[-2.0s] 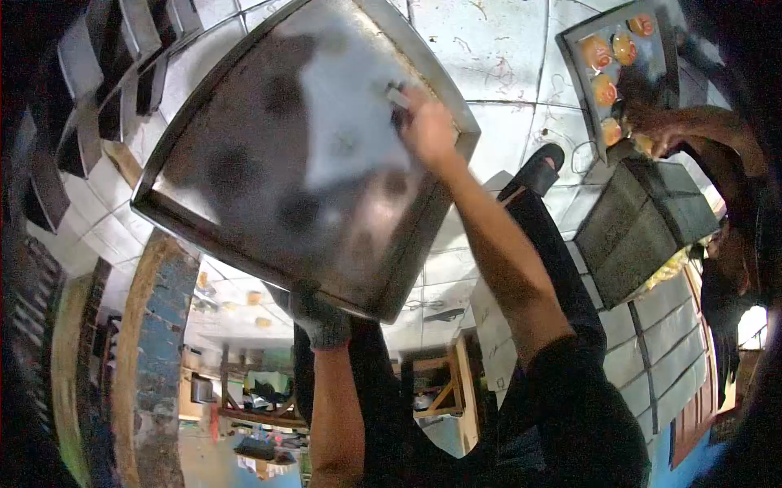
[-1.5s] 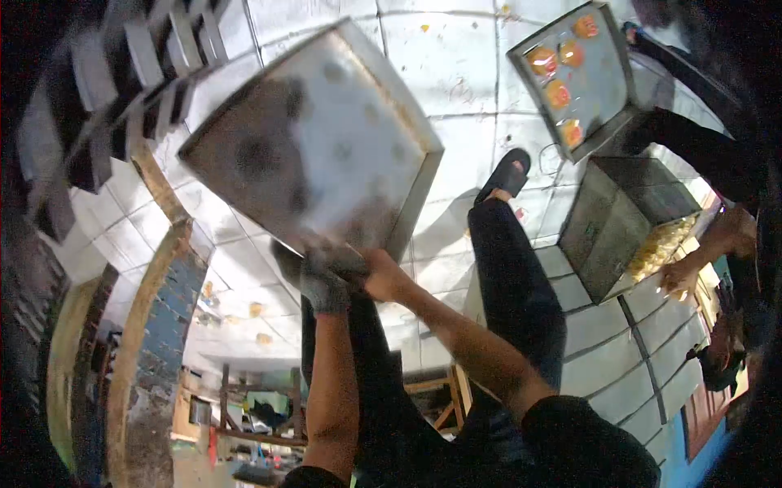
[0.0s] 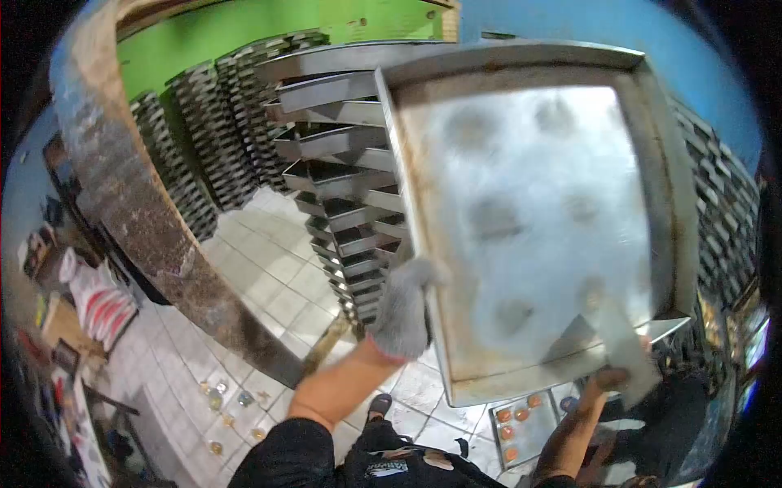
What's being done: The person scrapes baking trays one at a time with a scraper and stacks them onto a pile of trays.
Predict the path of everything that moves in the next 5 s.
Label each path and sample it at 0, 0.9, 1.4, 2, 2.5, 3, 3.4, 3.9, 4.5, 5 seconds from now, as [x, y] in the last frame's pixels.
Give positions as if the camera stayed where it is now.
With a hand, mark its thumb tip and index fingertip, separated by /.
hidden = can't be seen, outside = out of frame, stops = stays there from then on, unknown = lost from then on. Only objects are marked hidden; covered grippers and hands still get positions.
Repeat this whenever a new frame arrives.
metal baking tray with dark round marks: [532, 220] [352, 39] [396, 44] stops
metal baking tray with yellowish round marks: [525, 428] [525, 428] [525, 428] [525, 428] [525, 428] [517, 428] [477, 391] [418, 377] stops
flat white scraper: [623, 351] [379, 1] [475, 10] [446, 377] [493, 453] [498, 464] [474, 427] [413, 392] [405, 390] [402, 402]
left hand: [433, 275]/[447, 271] [283, 54]/[290, 31] [268, 116]/[267, 116] [404, 354]/[403, 359] [485, 425]/[483, 428] [504, 433]/[499, 434] [454, 402]/[450, 394] [401, 394]/[393, 389] [391, 397]/[380, 386] [394, 395]/[384, 385]
right hand: [616, 345]/[628, 330] [368, 7]/[385, 10] [481, 16]/[475, 15] [446, 373]/[457, 374] [497, 450]/[499, 453] [503, 462]/[501, 466] [474, 425]/[473, 426] [413, 396]/[415, 392] [406, 394]/[406, 391] [405, 404]/[408, 399]

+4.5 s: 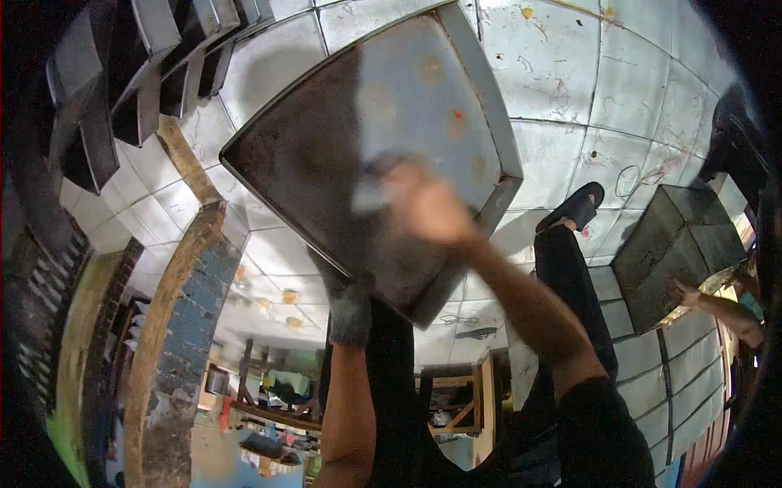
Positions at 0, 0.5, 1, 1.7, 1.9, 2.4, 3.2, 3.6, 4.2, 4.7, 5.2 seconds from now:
metal baking tray with yellowish round marks: [376, 159] [393, 157] [440, 178] hidden hidden hidden hidden hidden hidden hidden hidden
flat white scraper: [385, 174] [408, 226] [468, 183] hidden hidden hidden hidden hidden hidden hidden hidden
left hand: [368, 269]/[314, 238] [372, 270]/[321, 240] [381, 275]/[340, 240] unknown
right hand: [401, 191]/[390, 179] [418, 225]/[417, 199] [467, 199]/[473, 195] unknown

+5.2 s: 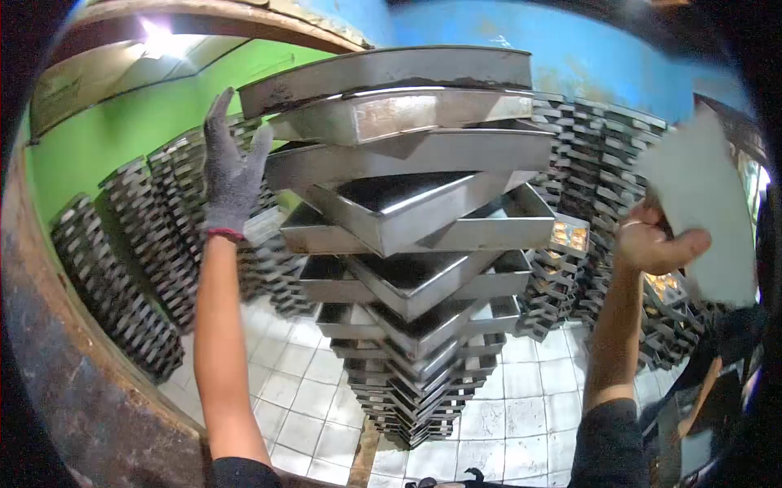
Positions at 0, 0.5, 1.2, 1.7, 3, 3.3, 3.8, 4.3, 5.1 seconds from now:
flat white scraper: [701, 207] [583, 94] [565, 103] [622, 158] [557, 303] [571, 342] [531, 375] [515, 378] [516, 373]
left hand: [265, 127]/[231, 87] [255, 136]/[273, 132] [267, 123]/[277, 123] [253, 175]/[261, 165] [305, 345]/[299, 333] [307, 359]/[302, 349] [322, 401]/[322, 397] [348, 430]/[351, 430] [427, 419]/[430, 414]
right hand: [669, 155]/[676, 140] [576, 85]/[555, 81] [547, 87]/[540, 92] [598, 166]/[611, 153] [528, 310]/[551, 308] [546, 344]/[566, 339] [528, 370]/[523, 368] [516, 374]/[508, 375] [526, 384]/[515, 379]

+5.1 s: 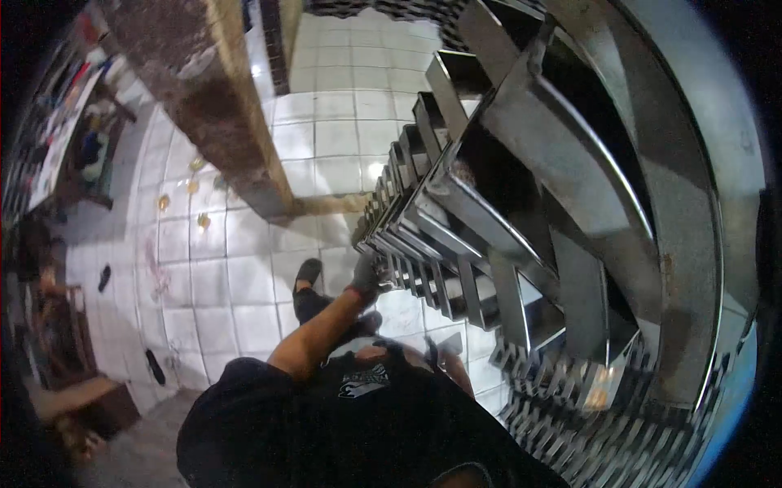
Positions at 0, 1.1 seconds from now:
flat white scraper: [450, 345] [472, 319]
left hand: [371, 249]/[381, 252] [440, 288]/[431, 268]
right hand: [436, 359]/[442, 345] [472, 324]/[474, 319]

